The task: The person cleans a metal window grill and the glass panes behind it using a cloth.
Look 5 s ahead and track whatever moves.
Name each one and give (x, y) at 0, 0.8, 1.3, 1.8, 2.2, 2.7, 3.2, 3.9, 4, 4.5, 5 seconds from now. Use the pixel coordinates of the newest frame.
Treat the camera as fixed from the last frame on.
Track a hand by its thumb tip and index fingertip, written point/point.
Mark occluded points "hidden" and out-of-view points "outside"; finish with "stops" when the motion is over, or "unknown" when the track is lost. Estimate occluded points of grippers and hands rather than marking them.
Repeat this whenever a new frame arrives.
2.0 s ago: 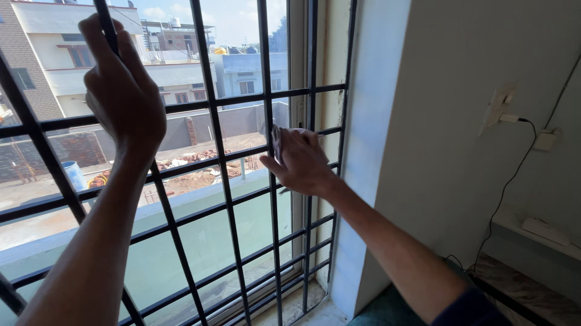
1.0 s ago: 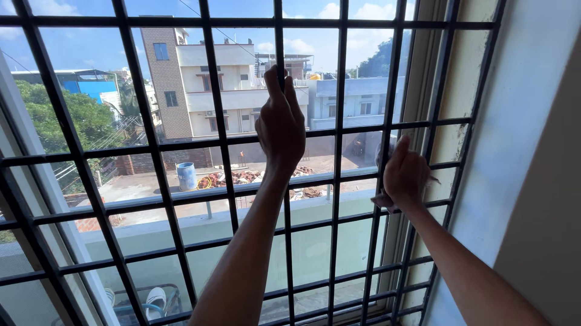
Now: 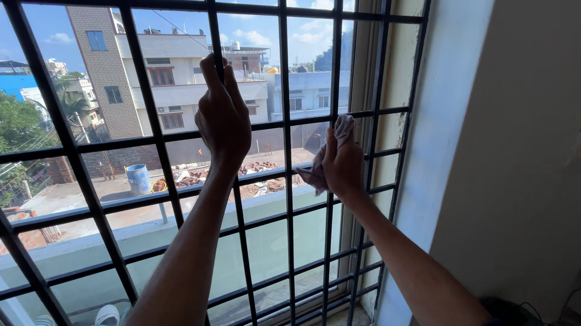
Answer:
grey-mauve cleaning cloth: (329, 152) (339, 142) (350, 161) (345, 146) (374, 145) (322, 147) (334, 143) (367, 140) (366, 135) (372, 160) (380, 162)
right hand: (329, 135)/(329, 146) (321, 169)/(317, 162) (337, 180)/(319, 163) (335, 168)/(309, 149) (369, 147)/(359, 135) (342, 113)/(328, 130) (336, 135)/(335, 133) (383, 107)/(364, 125) (379, 113)/(365, 130) (368, 157)/(373, 146) (372, 160)/(372, 146)

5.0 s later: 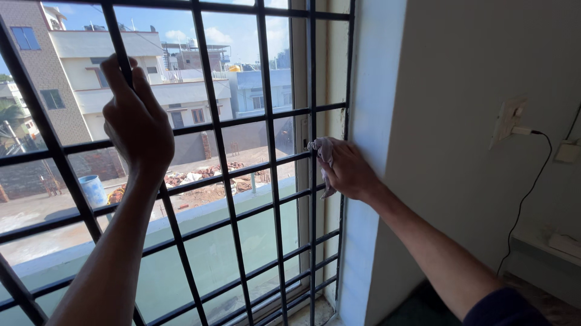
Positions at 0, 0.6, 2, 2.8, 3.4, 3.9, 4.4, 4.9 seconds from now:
grey-mauve cleaning cloth: (326, 161) (332, 158) (315, 149) (287, 130) (258, 149) (257, 148) (262, 146) (262, 145)
left hand: (133, 74)/(130, 65) (235, 165)/(227, 138) (213, 153)/(206, 169) (216, 152)/(205, 172) (217, 155)/(207, 166) stops
right hand: (318, 160)/(318, 145) (328, 157)/(332, 149) (324, 152)/(316, 148) (289, 143)/(285, 132) (263, 127)/(270, 156) (257, 116)/(251, 143) (258, 125)/(254, 133) (260, 130)/(255, 131)

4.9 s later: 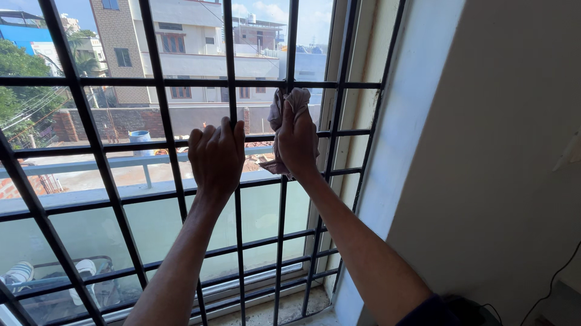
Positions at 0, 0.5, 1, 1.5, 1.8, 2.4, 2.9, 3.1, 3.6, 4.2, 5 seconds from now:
grey-mauve cleaning cloth: (287, 122) (288, 123) (247, 127) (246, 143) (240, 138) (244, 132) (250, 136) (236, 142) (199, 150) (213, 137) (223, 176)
left hand: (242, 124)/(232, 133) (231, 129)/(220, 120) (135, 113)/(87, 84) (103, 107)/(101, 111) (102, 110)/(98, 112) (119, 109)/(110, 112) (129, 111)/(113, 106) (128, 111)/(114, 107) (126, 112)/(114, 110) (126, 112)/(116, 109) (197, 185)/(196, 168)
right hand: (286, 106)/(282, 107) (299, 102)/(286, 108) (236, 129)/(245, 137) (220, 122)/(226, 121) (218, 143)/(245, 151) (242, 137)/(242, 135) (249, 149)/(255, 126) (245, 158)/(245, 127) (199, 150)/(206, 142) (209, 147)/(218, 119) (220, 165)/(208, 158)

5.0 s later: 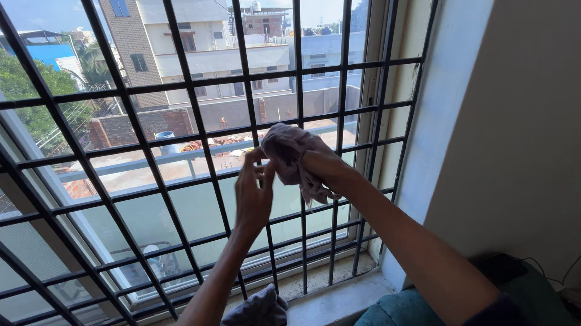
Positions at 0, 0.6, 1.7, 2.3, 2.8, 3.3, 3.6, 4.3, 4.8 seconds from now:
grey-mauve cleaning cloth: (292, 156) (278, 203) (286, 198) (287, 204) (240, 138) (249, 155) (249, 154) (238, 155) (232, 149)
left hand: (275, 164)/(267, 151) (258, 175)/(267, 168) (263, 180)/(272, 176) (268, 169)/(264, 171) (222, 131)/(194, 112) (265, 156)/(235, 124) (254, 164)/(237, 139) (245, 154)/(243, 149) (236, 147)/(234, 137)
right hand: (291, 146)/(277, 141) (294, 167)/(286, 161) (287, 207)/(293, 176) (280, 180)/(278, 165) (250, 124)/(250, 114) (237, 126)/(224, 93) (285, 116)/(275, 77) (268, 91)/(281, 91) (266, 96)/(271, 78)

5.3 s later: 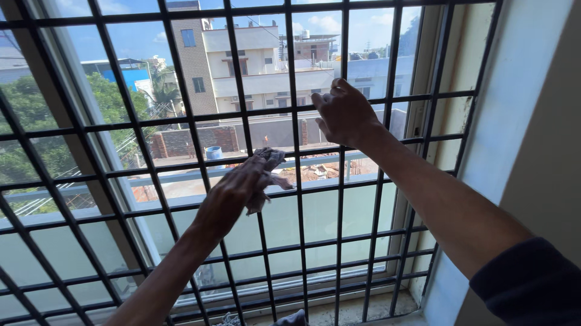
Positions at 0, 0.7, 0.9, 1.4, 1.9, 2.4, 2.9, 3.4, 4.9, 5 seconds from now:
grey-mauve cleaning cloth: (265, 177) (215, 163) (214, 158) (207, 163) (216, 166) (203, 163) (210, 157) (207, 158) (152, 145) (154, 143)
left hand: (259, 189)/(263, 160) (248, 157)/(244, 151) (241, 161)/(236, 149) (244, 149)/(231, 163) (243, 142)/(238, 150) (224, 166)/(223, 156) (224, 146)/(188, 139) (201, 147)/(190, 146) (144, 136)/(131, 132) (149, 132)/(138, 132)
right hand: (317, 123)/(318, 98) (317, 123)/(321, 97) (315, 124)/(323, 101) (315, 123)/(326, 104) (319, 121)/(330, 106) (323, 123)/(329, 103) (318, 122)/(322, 99) (320, 122)/(321, 103) (316, 126)/(327, 108) (315, 128)/(326, 107)

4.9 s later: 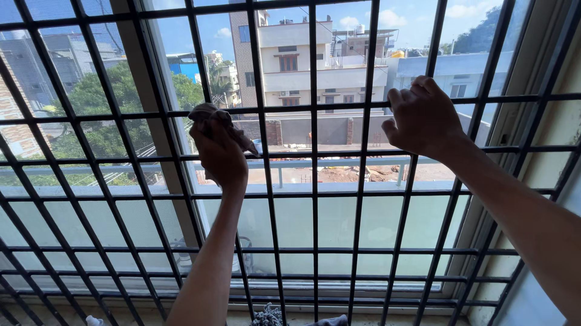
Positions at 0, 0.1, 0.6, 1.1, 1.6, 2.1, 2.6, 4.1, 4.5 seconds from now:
grey-mauve cleaning cloth: (221, 134) (221, 132) (218, 137) (204, 162) (167, 135) (177, 140) (172, 145) (176, 142) (185, 150)
left hand: (215, 126)/(203, 121) (218, 122)/(208, 122) (219, 118)/(223, 122) (201, 156)/(183, 145) (163, 130)/(154, 131) (151, 117)/(177, 136) (173, 137)/(171, 134) (171, 123)/(172, 130) (157, 119)/(172, 130)
right hand: (386, 125)/(401, 106) (385, 126)/(400, 104) (384, 128)/(403, 108) (386, 129)/(404, 106) (383, 126)/(403, 105) (389, 131)/(409, 108) (392, 131)/(406, 106) (392, 131)/(406, 107) (356, 118)/(375, 73)

